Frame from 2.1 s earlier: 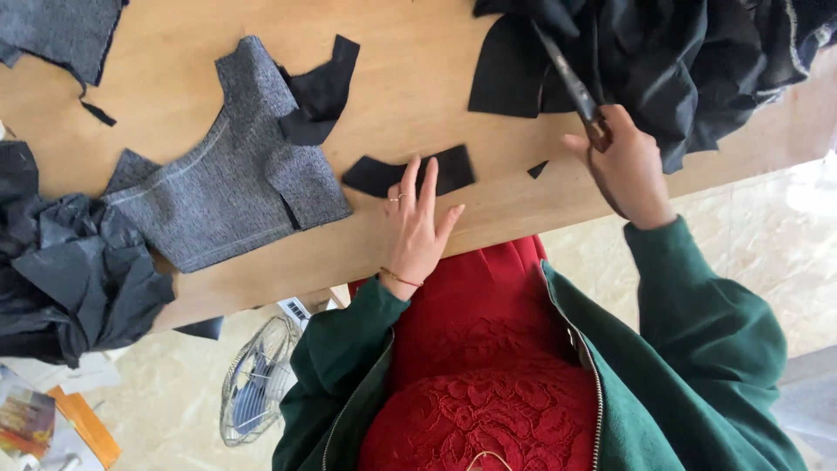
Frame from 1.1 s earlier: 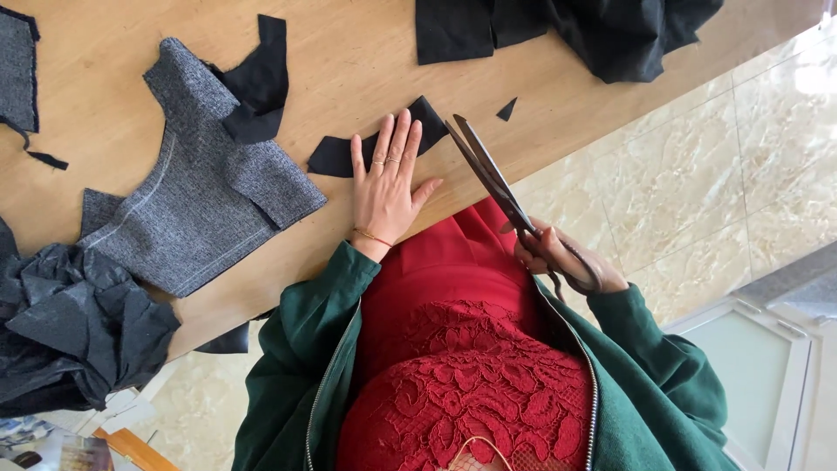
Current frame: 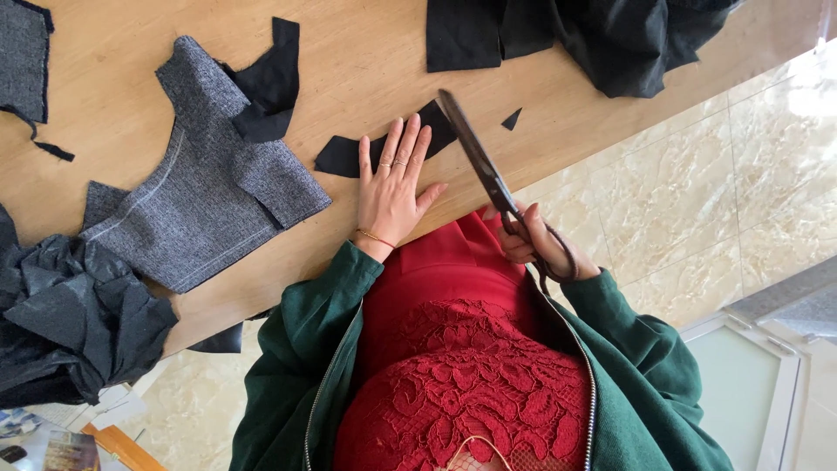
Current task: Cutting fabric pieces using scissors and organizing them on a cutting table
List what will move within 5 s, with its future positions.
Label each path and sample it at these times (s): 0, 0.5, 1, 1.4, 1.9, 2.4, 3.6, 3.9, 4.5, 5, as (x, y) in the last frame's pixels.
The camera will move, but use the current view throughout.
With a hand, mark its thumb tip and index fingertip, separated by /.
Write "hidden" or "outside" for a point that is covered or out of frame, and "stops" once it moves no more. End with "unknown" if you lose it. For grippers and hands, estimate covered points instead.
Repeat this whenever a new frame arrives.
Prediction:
large tailor scissors: (504, 200) (505, 65) (495, 42) stops
small black fabric strip: (386, 148) (403, 136) (495, 146) outside hidden hidden hidden hidden hidden hidden
curved black fabric scrap: (269, 84) (269, 84) (269, 84) (269, 84) (269, 84) (269, 84) (179, 217) (271, 171) outside outside
bunch of black fabric offcuts: (608, 37) (608, 37) (608, 37) (608, 37) (608, 37) (608, 37) outside outside outside outside
left hand: (447, 181)/(430, 126) (415, 152)/(401, 112) (479, 142)/(478, 129) (499, 135)/(485, 97) (497, 135)/(496, 106) (379, 157)/(378, 145) (216, 203)/(161, 188) (237, 158)/(268, 119) (296, 150)/(306, 132) (238, 138)/(243, 107)
right hand: (534, 202)/(487, 199) (509, 119)/(524, 61) (506, 140)/(502, 104) outside outside outside outside (277, 185)/(283, 183) outside (312, 56)/(301, 13)

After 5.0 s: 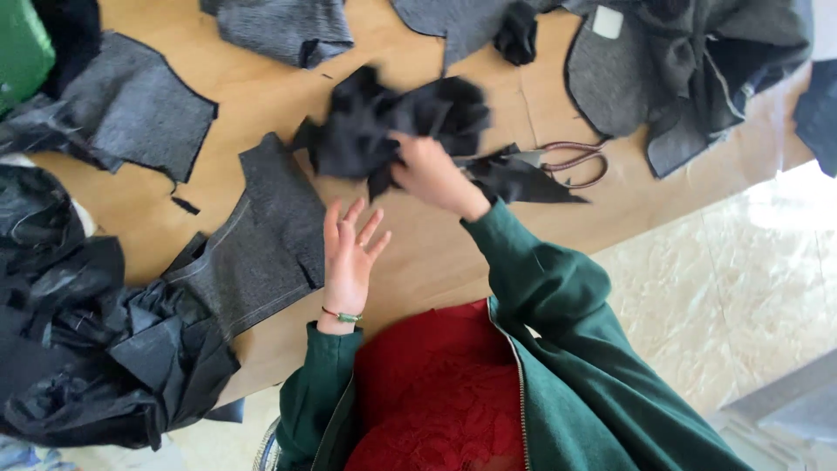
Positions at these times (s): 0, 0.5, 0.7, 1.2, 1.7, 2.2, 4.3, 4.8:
large tailor scissors: (534, 158) (534, 158) (534, 158) (534, 158) (534, 158) (509, 165) (530, 165) (530, 165)
bunch of black fabric offcuts: (392, 124) (263, 197) (279, 198) (303, 192) (426, 190) (424, 192) hidden (41, 49)
left hand: (342, 221)/(342, 199) (285, 222)/(275, 207) (301, 215)/(282, 209) (333, 199)/(286, 207) (429, 236)/(412, 187) (437, 224)/(423, 209) unknown
right hand: (390, 166)/(386, 138) (443, 210)/(456, 192) (509, 190)/(507, 156) (492, 195)/(494, 185) (463, 205)/(460, 191) (523, 175)/(507, 150) unknown

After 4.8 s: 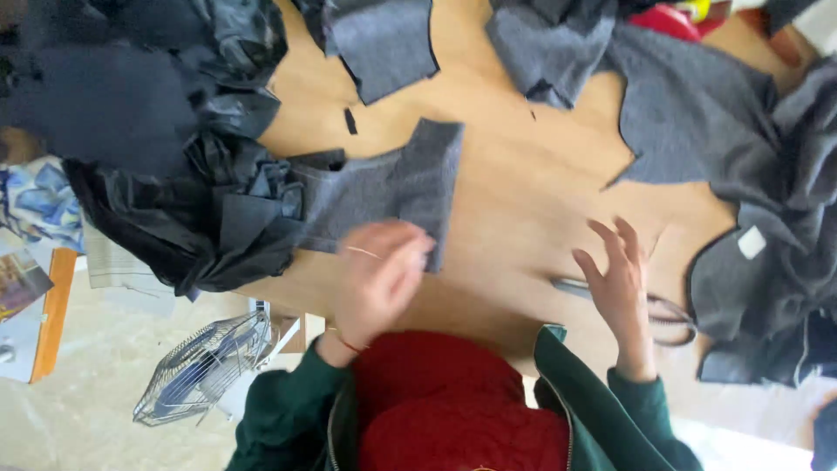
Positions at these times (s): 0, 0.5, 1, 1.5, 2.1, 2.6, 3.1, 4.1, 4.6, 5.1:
large tailor scissors: (625, 301) (622, 297) (668, 280) (682, 275) stops
gray stitched garment panel: (379, 196) (382, 203) (389, 225) (393, 204) (404, 202) (480, 232) (545, 197) (684, 124) stops
large crinkled black sheet: (190, 177) (190, 177) (190, 177) (190, 177) (190, 177) (180, 158) (272, 166) (299, 183) (297, 177) (406, 145)
dark navy fabric remnant: (105, 105) (105, 105) (105, 105) (115, 81) (103, 72) (129, 83) (129, 83) (129, 83) (131, 133) (133, 176)
left hand: (423, 261)/(431, 243) (450, 237)/(409, 187) (408, 239)/(412, 221) (144, 139)/(37, 78) (201, 84)/(42, 13) (277, 217)/(224, 193) (347, 222)/(325, 251) (178, 260)/(124, 273) unknown
right hand: (574, 253)/(591, 225) (627, 300)/(651, 283) (701, 275)/(714, 285) (458, 222)/(487, 190) (469, 223)/(494, 223) (570, 242)/(587, 222) unknown

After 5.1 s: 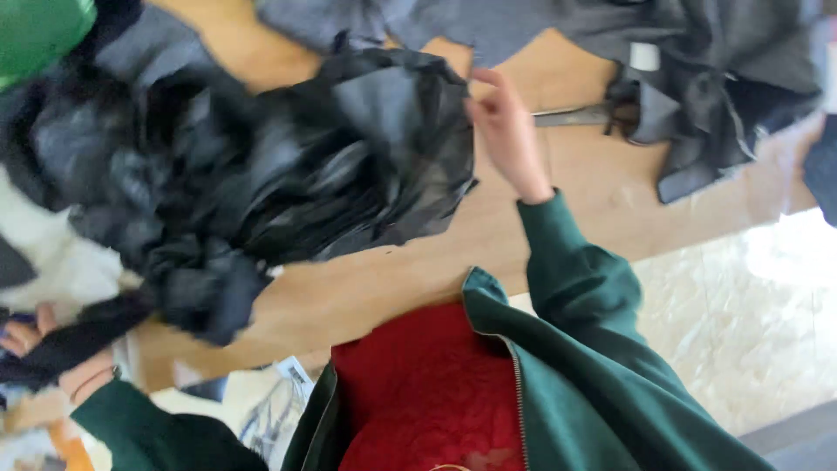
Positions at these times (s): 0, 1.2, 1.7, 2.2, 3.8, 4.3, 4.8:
large crinkled black sheet: (275, 170) (255, 167) (250, 160) (239, 151) hidden hidden (267, 82)
dark navy fabric remnant: (79, 340) (198, 342) (131, 325) (53, 306) stops
left hand: (45, 363)/(29, 368) (251, 311)/(235, 303) unknown
right hand: (470, 104)/(474, 78) (337, 138)/(290, 115) (379, 88)/(361, 65) (376, 40)/(349, 30) unknown

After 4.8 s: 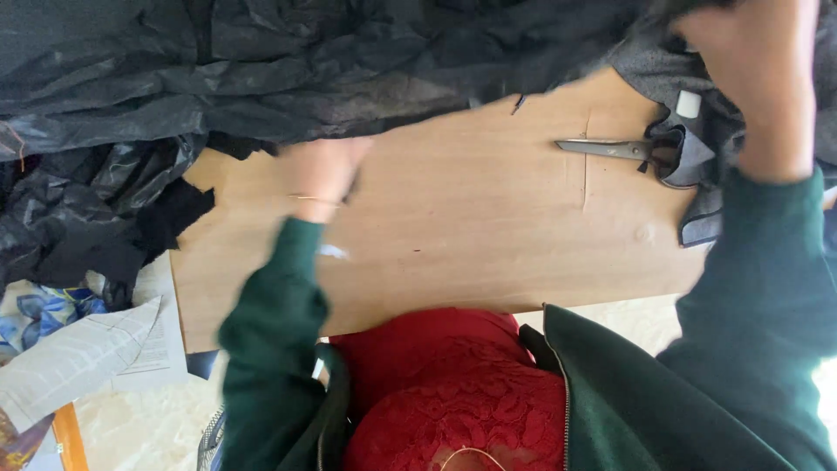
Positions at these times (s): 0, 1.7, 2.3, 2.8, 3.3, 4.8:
large crinkled black sheet: (340, 65) (379, 180) (377, 161) (375, 162) (373, 172) (399, 187)
left hand: (366, 132)/(349, 119) (78, 264)/(103, 294) (361, 188)/(341, 152) (416, 217)/(377, 171) (395, 216)/(357, 176) (287, 320)/(277, 313)
right hand: (660, 56)/outside (611, 203)/(588, 203) (566, 132)/(586, 158) (572, 115)/(557, 111) (561, 188)/(562, 195) (615, 279)/(610, 258)

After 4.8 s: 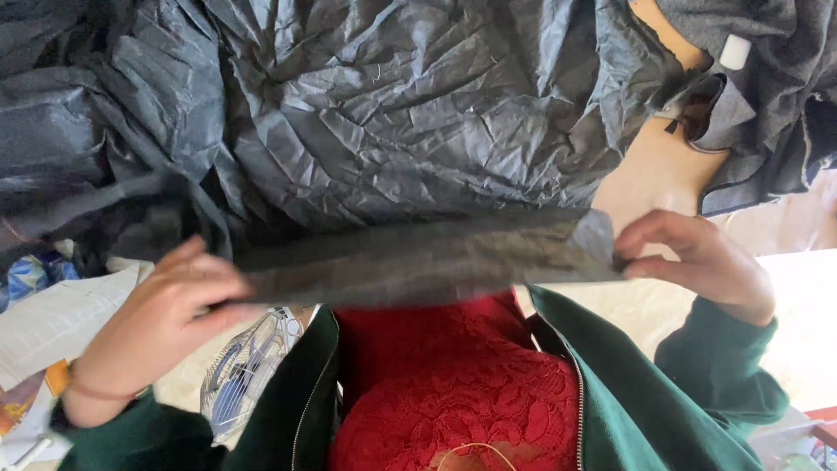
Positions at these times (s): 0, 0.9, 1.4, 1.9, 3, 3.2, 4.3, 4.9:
large crinkled black sheet: (386, 150) (359, 140) (383, 147) (394, 147) (389, 163) (384, 165) (381, 165) (392, 155)
left hand: (257, 307)/(246, 296) (446, 182)/(447, 164) (292, 155)/(255, 120) (372, 198)/(354, 165) (282, 243)/(263, 245) (272, 244)/(266, 252) (251, 270)/(254, 276) (369, 166)/(325, 132)
right hand: (625, 264)/(623, 240) (484, 153)/(465, 115) (522, 112)/(532, 69) (562, 178)/(579, 175) (582, 178)/(588, 173) (586, 172)/(590, 159) (556, 181)/(571, 149) (508, 118)/(517, 82)

